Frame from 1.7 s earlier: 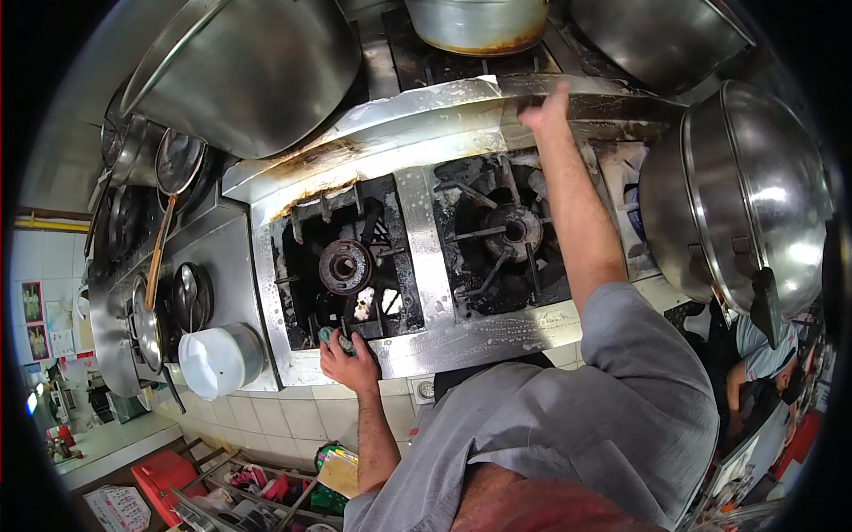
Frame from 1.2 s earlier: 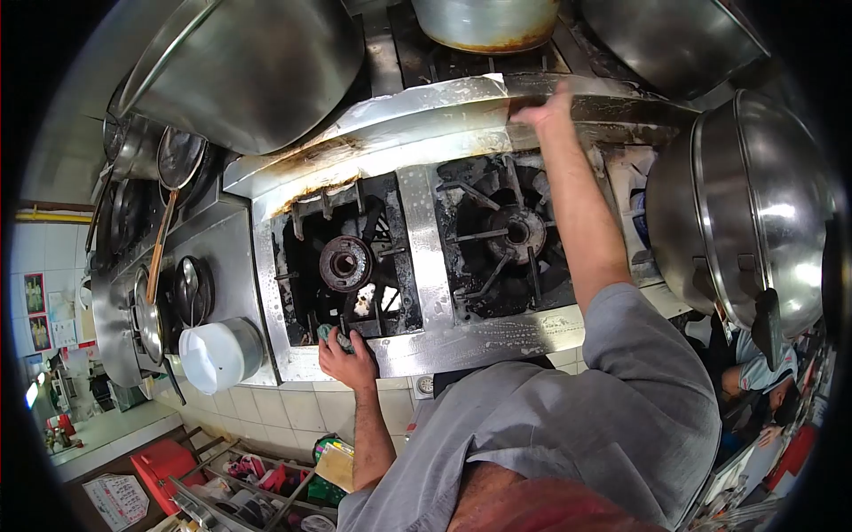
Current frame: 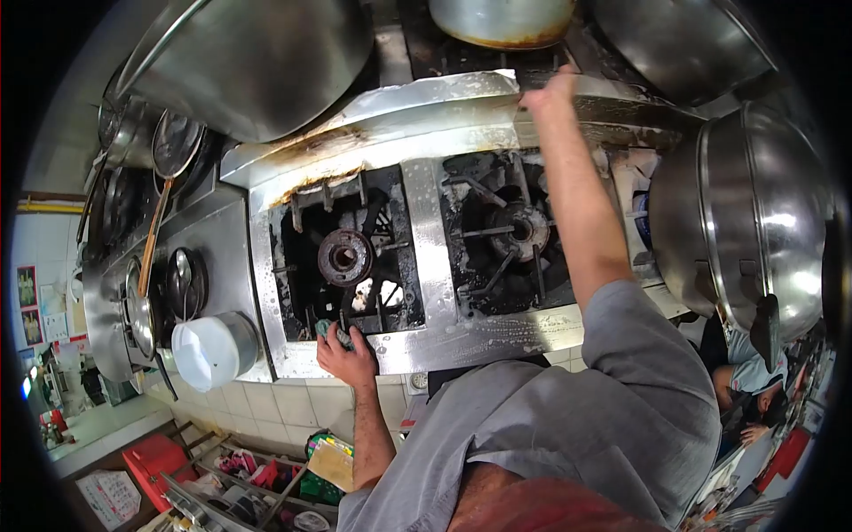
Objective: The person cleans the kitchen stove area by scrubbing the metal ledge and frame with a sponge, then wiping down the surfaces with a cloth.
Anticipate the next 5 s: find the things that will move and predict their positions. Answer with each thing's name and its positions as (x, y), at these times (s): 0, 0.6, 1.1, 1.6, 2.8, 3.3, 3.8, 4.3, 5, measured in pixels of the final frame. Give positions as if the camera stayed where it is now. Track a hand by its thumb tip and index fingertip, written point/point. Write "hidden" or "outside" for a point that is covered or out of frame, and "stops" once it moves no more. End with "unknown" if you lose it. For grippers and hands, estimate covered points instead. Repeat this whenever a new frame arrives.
dark abrasive pad: (526, 102) hidden hidden (623, 89) (526, 74) hidden hidden hidden (666, 103)
right hand: (560, 62)/(539, 63) (574, 75)/(615, 105) (585, 102)/(586, 83) (601, 95)/(592, 71) (542, 97)/(524, 74) (542, 95)/(528, 76) (551, 88)/(538, 62) (612, 98)/(615, 80) (635, 96)/(636, 88)

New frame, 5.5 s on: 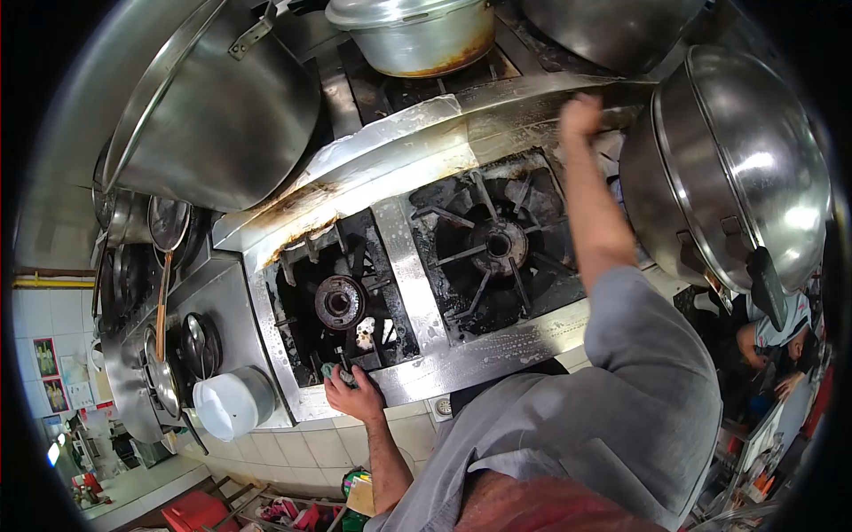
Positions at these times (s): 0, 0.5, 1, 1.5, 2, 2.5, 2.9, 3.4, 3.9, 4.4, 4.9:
dark abrasive pad: hidden hidden hidden (610, 88) (581, 101) (551, 116) (527, 129) hidden hidden hidden (565, 137)
right hand: (576, 93)/(591, 94) (536, 80)/(574, 102) (527, 83)/(569, 97) (592, 77)/(607, 87) (556, 125)/(555, 124) (548, 130)/(550, 129) (541, 132)/(543, 132) (574, 124)/(575, 128) (529, 139)/(526, 137) (519, 150)/(513, 150) (560, 147)/(545, 141)

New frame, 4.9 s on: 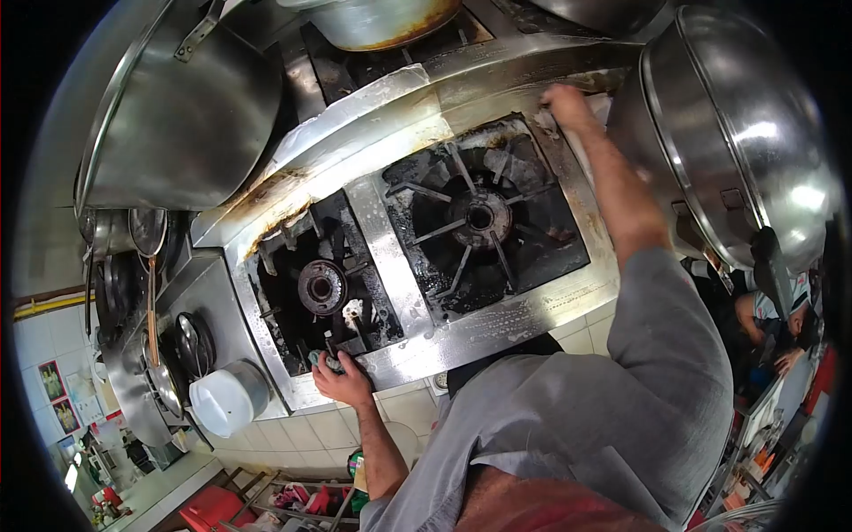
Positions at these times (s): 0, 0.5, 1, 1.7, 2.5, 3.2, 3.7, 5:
green scouring sponge: (325, 360) (320, 369) (219, 398) (187, 411) (607, 171) (404, 340) stops
dark abrasive pad: (547, 101) (560, 144) (571, 198) (588, 208) hidden hidden hidden hidden
left hand: (340, 353)/(322, 354) (330, 364)/(319, 364) (207, 393)/(202, 390) (199, 408)/(180, 396) (616, 178)/(601, 166) (418, 344)/(397, 334) stops
right hand: (541, 111)/(526, 106) (538, 117)/(533, 100) (582, 202)/(578, 182) (587, 218)/(590, 194) (585, 223)/(578, 201) (555, 151)/(544, 137) (557, 155)/(541, 136) (568, 181)/(552, 159)

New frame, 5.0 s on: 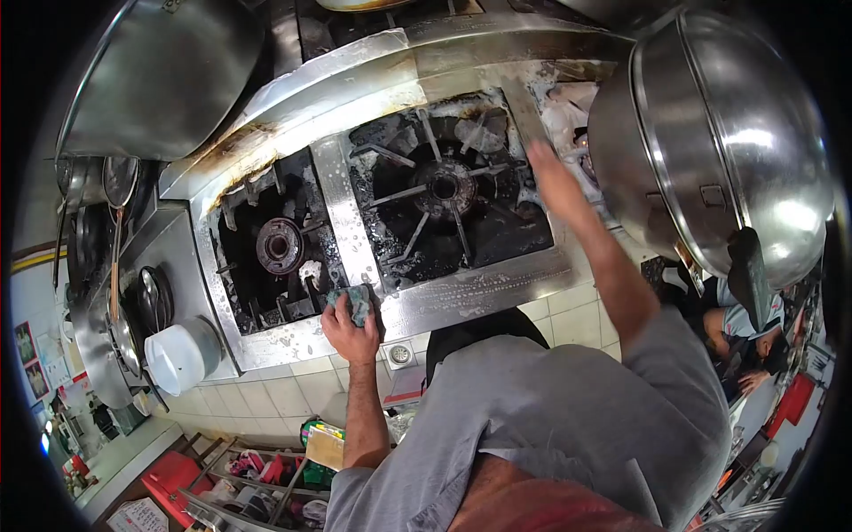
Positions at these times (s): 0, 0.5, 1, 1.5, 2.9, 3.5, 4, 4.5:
right hand: (540, 161)/(527, 137) (537, 159)/(525, 136) (540, 162)/(525, 137) (542, 158)/(524, 128) (528, 120)/(518, 104) (538, 165)/(530, 144) (537, 168)/(530, 145) (539, 177)/(532, 155)

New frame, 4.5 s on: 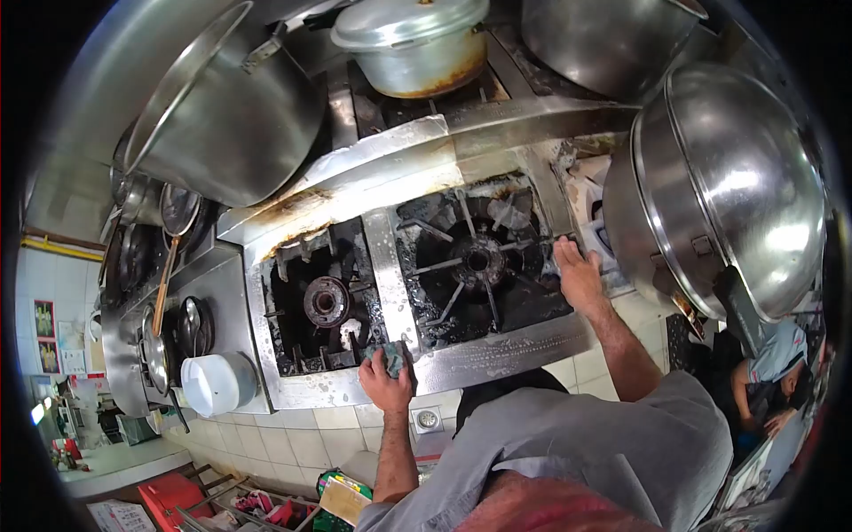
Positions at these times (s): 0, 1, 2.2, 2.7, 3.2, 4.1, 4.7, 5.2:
right hand: (560, 249)/(554, 229) (571, 264)/(558, 241) (580, 304)/(569, 280) (583, 313)/(573, 289) (582, 308)/(572, 284) (568, 259)/(557, 234) stops

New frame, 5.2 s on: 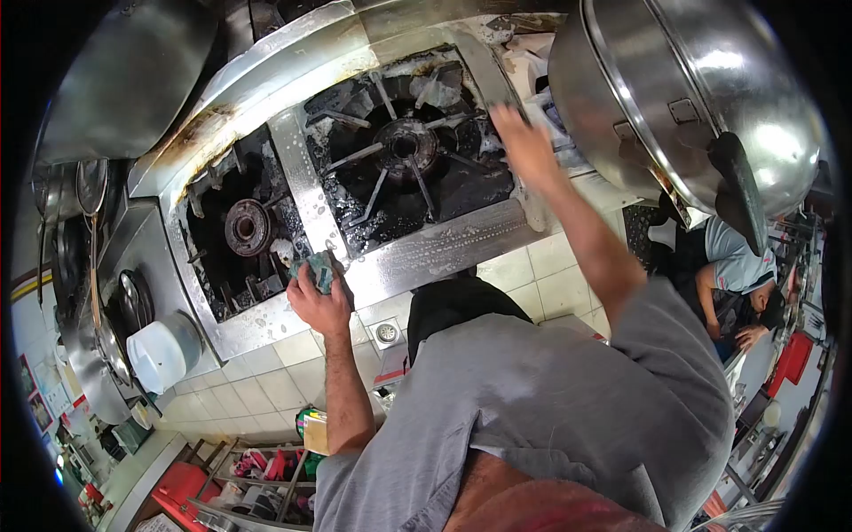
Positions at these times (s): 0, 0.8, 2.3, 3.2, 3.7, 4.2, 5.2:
green scouring sponge: (314, 271) (314, 270) (314, 271) (314, 272) (318, 270) (330, 271) (268, 320)
dark abrasive pad: hidden hidden hidden hidden (490, 77) (526, 199) (573, 198)
left hand: (330, 272)/(305, 264) (332, 275)/(304, 264) (333, 279)/(304, 265) (333, 278)/(304, 264) (333, 275)/(306, 265) (347, 271)/(319, 266) (289, 323)/(262, 318)
right hand: (511, 138)/(499, 115) (512, 134)/(494, 109) (453, 42)/(435, 33) (501, 110)/(485, 91) (495, 109)/(485, 87) (524, 241)/(526, 214) (546, 230)/(545, 199)

